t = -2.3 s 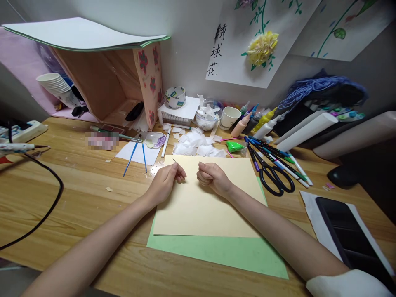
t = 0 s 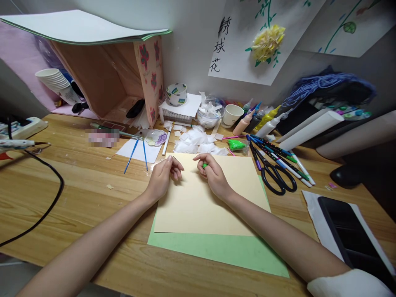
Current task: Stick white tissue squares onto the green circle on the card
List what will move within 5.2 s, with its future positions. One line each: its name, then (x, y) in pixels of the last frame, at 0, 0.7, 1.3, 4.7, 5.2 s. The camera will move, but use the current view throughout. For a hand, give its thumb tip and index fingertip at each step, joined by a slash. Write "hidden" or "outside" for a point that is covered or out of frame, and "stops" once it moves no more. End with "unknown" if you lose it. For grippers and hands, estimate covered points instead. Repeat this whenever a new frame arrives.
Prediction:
left hand: (172, 156)/(183, 170) (175, 157)/(184, 171) (182, 163)/(190, 168) (205, 169)/(223, 169) (169, 156)/(198, 159)
right hand: (204, 168)/(195, 161) (202, 171)/(192, 167) (191, 170)/(187, 173) (162, 236)/(151, 201) (178, 192)/(170, 169)

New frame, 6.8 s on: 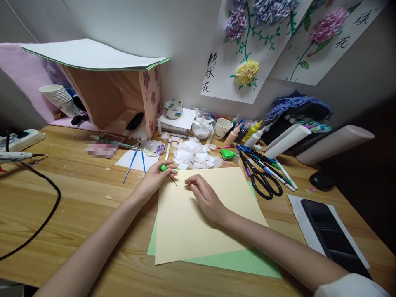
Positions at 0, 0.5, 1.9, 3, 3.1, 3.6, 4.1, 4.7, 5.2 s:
green clay piece: (163, 167) (173, 178) hidden hidden (177, 191) stops
left hand: (176, 169)/(173, 163) (185, 177)/(186, 183) (161, 164)/(162, 173) (167, 169)/(164, 172) stops
right hand: (192, 185)/(186, 183) (176, 187)/(175, 177) (180, 195)/(167, 189) (186, 207)/(172, 190) (185, 205)/(173, 183) (181, 210)/(168, 188) (182, 204)/(171, 185) (182, 204)/(172, 185) (183, 207)/(171, 190)

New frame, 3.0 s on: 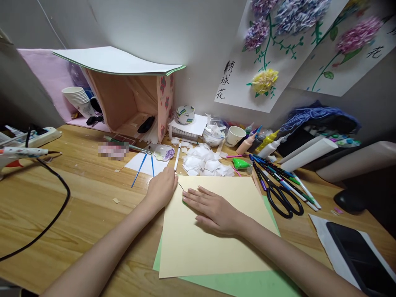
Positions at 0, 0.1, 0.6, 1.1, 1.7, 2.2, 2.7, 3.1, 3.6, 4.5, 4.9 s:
left hand: (176, 175)/(173, 177) (177, 175)/(173, 177) (177, 175)/(173, 177) (177, 176)/(173, 177) (177, 175)/(173, 177) (178, 176)/(174, 177) (177, 175)/(173, 177) (178, 176)/(174, 178) (185, 194)/(180, 185) (180, 183)/(180, 185) (180, 184)/(180, 185)
right hand: (196, 218)/(182, 198) (195, 215)/(184, 190) (191, 221)/(178, 196) (192, 214)/(180, 193) (191, 214)/(181, 192) (193, 218)/(180, 198) (198, 218)/(183, 208) (201, 215)/(185, 203) (201, 211)/(188, 195) (195, 227)/(183, 207) (197, 224)/(184, 203)

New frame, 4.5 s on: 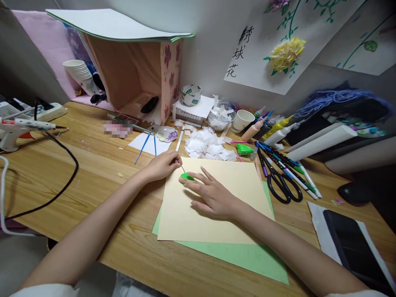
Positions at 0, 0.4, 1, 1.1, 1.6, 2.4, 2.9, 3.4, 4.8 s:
left hand: (181, 163)/(180, 165) (180, 164)/(180, 165) (181, 163)/(181, 165) (181, 164)/(181, 165) (181, 163)/(181, 165) (181, 164)/(181, 165) (187, 171)/(182, 165) (187, 171)/(182, 165) (182, 162)/(180, 165)
right hand: (192, 202)/(182, 184) (194, 200)/(183, 181) (194, 193)/(186, 172) (195, 192)/(187, 172) (193, 196)/(183, 178) (200, 188)/(187, 182) (201, 186)/(189, 179) (198, 194)/(185, 180) (187, 215)/(179, 182)

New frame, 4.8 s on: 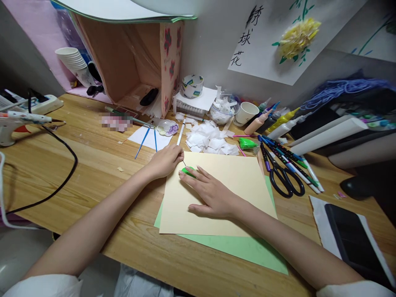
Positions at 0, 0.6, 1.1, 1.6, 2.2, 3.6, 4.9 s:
right hand: (188, 209)/(179, 177) (198, 196)/(187, 174) (196, 195)/(184, 178) (192, 201)/(181, 178) (192, 203)/(180, 176) (202, 187)/(195, 162) (207, 181)/(194, 173)

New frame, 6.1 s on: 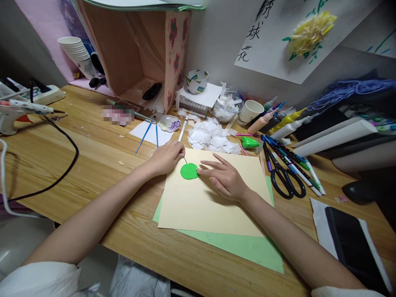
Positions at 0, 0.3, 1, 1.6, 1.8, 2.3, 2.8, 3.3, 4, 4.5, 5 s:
left hand: (184, 154)/(183, 156) (184, 154)/(183, 156) (184, 154)/(183, 156) (184, 154)/(182, 156) (184, 154)/(182, 156) (185, 154)/(182, 156) (185, 153)/(183, 156) (185, 153)/(183, 156) (185, 154)/(183, 156) (194, 181)/(189, 161) (192, 180)/(188, 161)
right hand: (211, 179)/(198, 172) (207, 187)/(193, 177) (201, 195)/(187, 177) (200, 195)/(186, 177) (197, 199)/(183, 180) (192, 208)/(181, 180) (190, 204)/(180, 176) (194, 199)/(181, 177) (209, 177)/(192, 177) (214, 180)/(199, 180) (209, 190)/(196, 185)

